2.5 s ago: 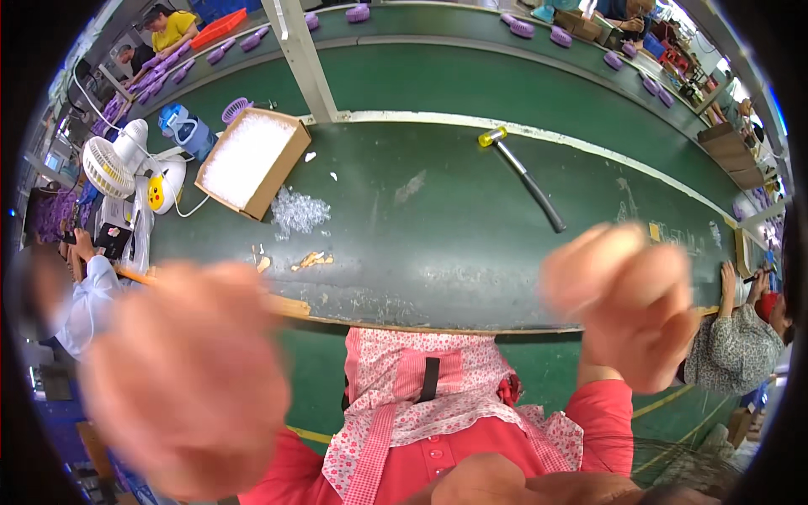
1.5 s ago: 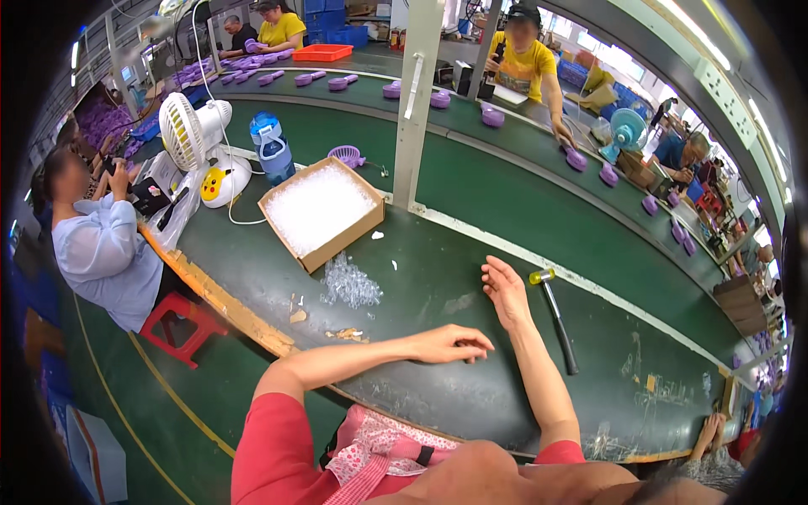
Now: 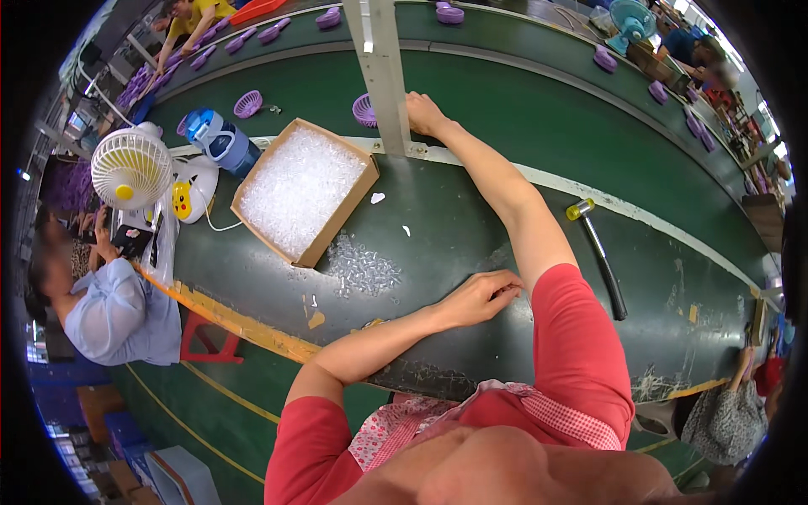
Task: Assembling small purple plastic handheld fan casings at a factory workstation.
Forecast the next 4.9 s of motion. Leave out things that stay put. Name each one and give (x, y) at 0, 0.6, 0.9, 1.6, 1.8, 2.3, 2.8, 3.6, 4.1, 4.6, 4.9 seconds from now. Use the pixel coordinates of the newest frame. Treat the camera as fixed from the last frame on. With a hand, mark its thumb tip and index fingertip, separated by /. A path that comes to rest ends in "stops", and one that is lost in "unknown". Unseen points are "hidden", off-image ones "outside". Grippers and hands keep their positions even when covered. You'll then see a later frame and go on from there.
yellow-headed mallet with black handle: (600, 255) (600, 255) (600, 255) (600, 255) (600, 255) (600, 255) (600, 255) (600, 234) (577, 257) stops
purple fan casing with wired circuit board: (369, 110) (506, 228) (505, 252) (510, 244) (516, 251) (517, 287) (511, 260) (507, 256) (504, 255) (494, 258) (492, 259)
left hand: (514, 293)/(522, 284) (483, 247)/(496, 226) (493, 241)/(501, 231) (495, 244)/(494, 240) (499, 249)/(496, 241) (504, 252)/(503, 243) (509, 279)/(514, 250) (505, 282)/(513, 255) (418, 216)/(418, 203) (337, 215)/(335, 222) (335, 222)/(336, 221)
right hand: (397, 119)/(394, 107) (500, 223)/(502, 193) (513, 245)/(520, 218) (514, 245)/(504, 232) (519, 247)/(507, 237) (517, 255)/(518, 247) (531, 234)/(530, 229) (589, 244)/(593, 220) (551, 234)/(546, 217) (515, 238)/(514, 229) (514, 238)/(516, 230)

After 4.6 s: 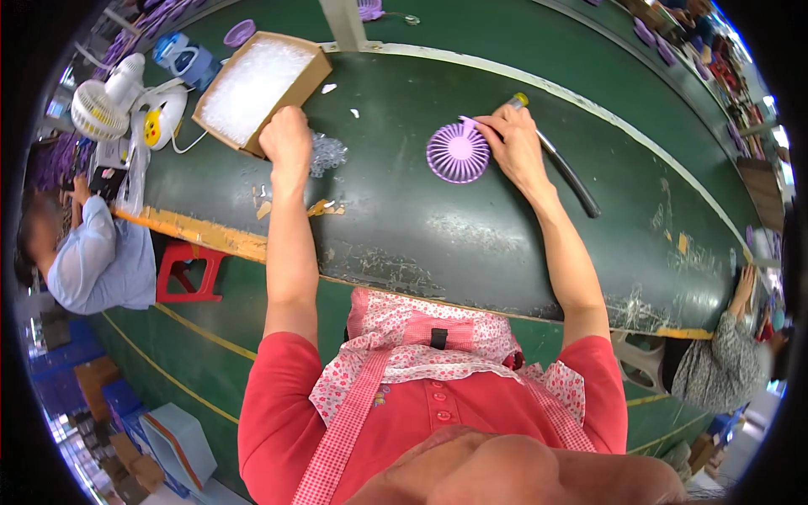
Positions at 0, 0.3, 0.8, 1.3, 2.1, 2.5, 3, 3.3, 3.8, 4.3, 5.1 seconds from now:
purple fan casing with wired circuit board: (458, 151) (456, 152) (455, 155) (453, 158) (444, 168) (445, 163) (448, 165) (450, 166) (449, 167) (459, 166) (451, 162)
left hand: (298, 115)/(297, 123) (296, 123)/(297, 122) (299, 117)/(305, 110) (370, 102)/(369, 95) (427, 123)/(434, 115) (428, 124)/(435, 114) (428, 123)/(438, 114) (430, 126)/(437, 117) (429, 124)/(436, 119) (443, 139)/(447, 118) (426, 124)/(431, 118)
right hand: (479, 130)/(479, 122) (479, 129)/(480, 121) (475, 129)/(476, 121) (472, 127)/(472, 117) (459, 138)/(458, 125) (461, 134)/(463, 123) (460, 134)/(462, 125) (463, 135)/(465, 126) (461, 136)/(463, 127) (465, 135)/(466, 125) (465, 137)/(469, 129)

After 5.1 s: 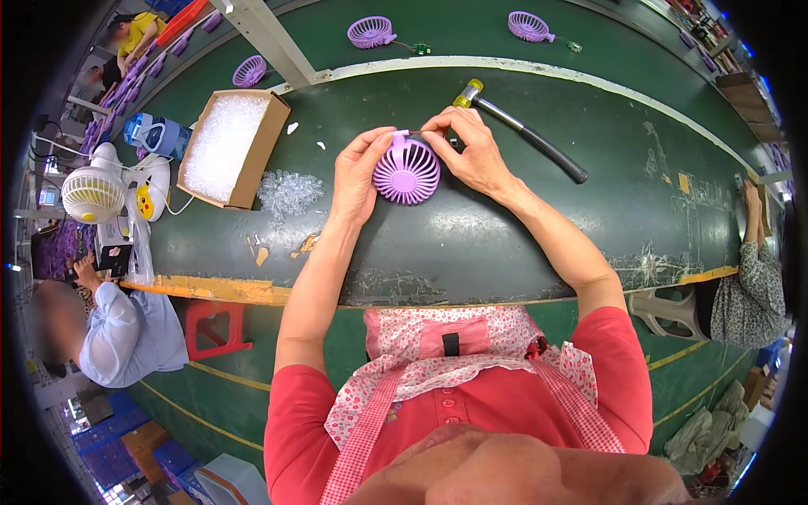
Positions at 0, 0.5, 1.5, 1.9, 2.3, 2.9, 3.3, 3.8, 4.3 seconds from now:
purple fan casing with wired circuit board: (405, 170) (410, 162) (688, 114) stops
purple fan casing with wired circuit board: (370, 33) (370, 33) (370, 33) (431, 30) (367, 137) (376, 138) (409, 139) (452, 150) (440, 161)
left hand: (387, 137)/(391, 130) (390, 140)/(390, 130) (414, 141)/(414, 128) (408, 143)/(406, 123) (410, 148)/(414, 133) (403, 146)/(402, 139) (414, 147)/(404, 142) (423, 154)/(416, 128) (436, 178)/(430, 147)
right hand: (427, 139)/(428, 130) (417, 141)/(419, 132) (473, 36)/(473, 11) (434, 58)/(433, 43) (424, 154)/(414, 119) (422, 150)/(423, 142) (428, 137)/(416, 137) (446, 106)/(446, 107) (511, 123)/(509, 109)

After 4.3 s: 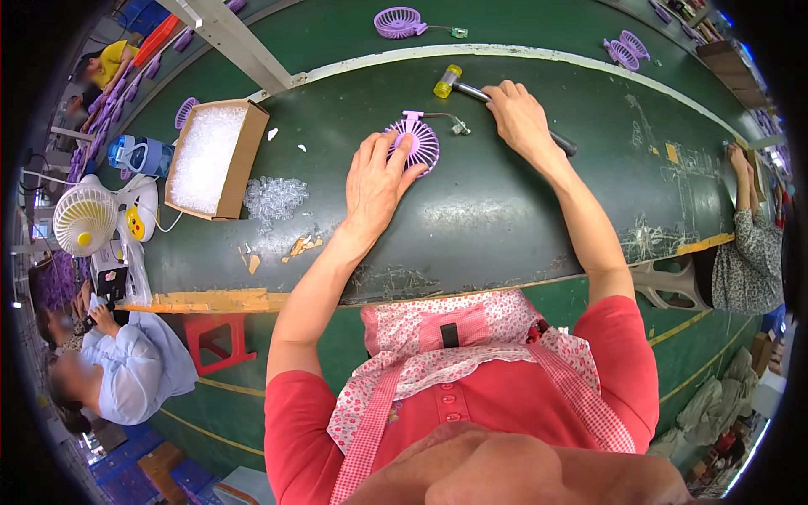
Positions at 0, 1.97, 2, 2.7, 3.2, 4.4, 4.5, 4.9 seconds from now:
purple fan casing with wired circuit board: (410, 148) (395, 154) (393, 155) (384, 173) (390, 166) (393, 169) (393, 170) (411, 35)
left hand: (419, 170)/(409, 138) (300, 139)/(298, 128) (313, 135)/(310, 122) (370, 133)/(373, 120) (370, 131)/(378, 120) (370, 136)/(375, 129) (372, 136)/(377, 128) (361, 123)/(367, 114)
right hand: (489, 108)/(486, 93) (417, 116)/(415, 111) (416, 114)/(413, 109) (398, 138)/(391, 127) (402, 129)/(400, 122) (400, 133)/(401, 125) (399, 131)/(397, 121) (448, 35)/(449, 27)

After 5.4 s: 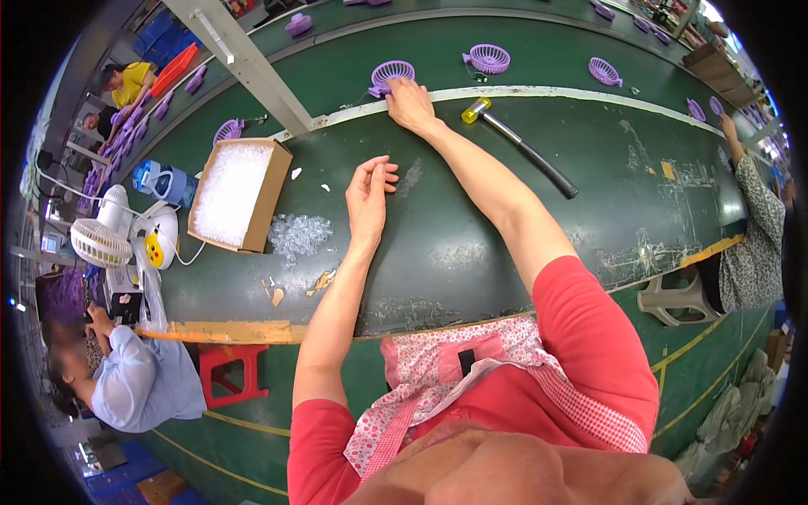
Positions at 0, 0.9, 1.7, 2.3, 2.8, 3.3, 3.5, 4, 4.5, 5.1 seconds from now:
purple fan casing with wired circuit board: (393, 77) (376, 164) (371, 167) (373, 163) (390, 147) (383, 168) (382, 169) (388, 157) (371, 167) (376, 170)
left hand: (382, 164)/(388, 157) (404, 184)/(408, 171) (390, 178)/(387, 169) (394, 184)/(394, 165) (352, 164)/(358, 142) (353, 168)/(368, 138) (341, 165)/(376, 146) (395, 185)/(400, 162) (394, 187)/(396, 177) (394, 185)/(390, 177)
right hand: (388, 97)/(388, 84) (416, 160)/(401, 142) (409, 173)/(405, 169) (411, 185)/(401, 157) (409, 192)/(404, 169) (407, 209)/(397, 190) (404, 211)/(394, 194) (411, 184)/(404, 162) (408, 185)/(410, 174) (409, 178)/(398, 171)

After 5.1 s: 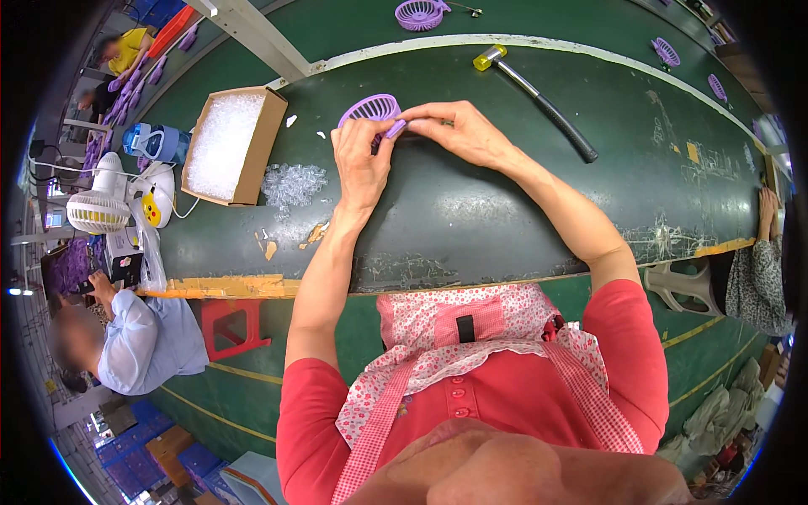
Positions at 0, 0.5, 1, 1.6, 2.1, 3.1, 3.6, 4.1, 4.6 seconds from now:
yellow-headed mallet with black handle: (538, 97) (538, 97) (538, 97) (538, 97) (505, 79) (518, 107) stops
purple fan casing with wired circuit board: (371, 116) (390, 121) (432, 134) (430, 138) (430, 137) (427, 144) (419, 144) (422, 146) (411, 160)
left hand: (396, 132)/(391, 124) (406, 137)/(391, 132) (436, 147)/(424, 122) (435, 157)/(423, 129) (438, 158)/(425, 129) (282, 162)/(281, 162) (275, 159)/(273, 161) (362, 117)/(362, 116) (385, 120)/(390, 110)
right hand: (412, 126)/(400, 117) (414, 128)/(407, 123) (443, 100)/(445, 96) (484, 88)/(478, 66) (504, 82)/(491, 63) (435, 112)/(430, 104) (430, 115)/(425, 110) (430, 108)/(426, 104) (417, 122)/(414, 114)

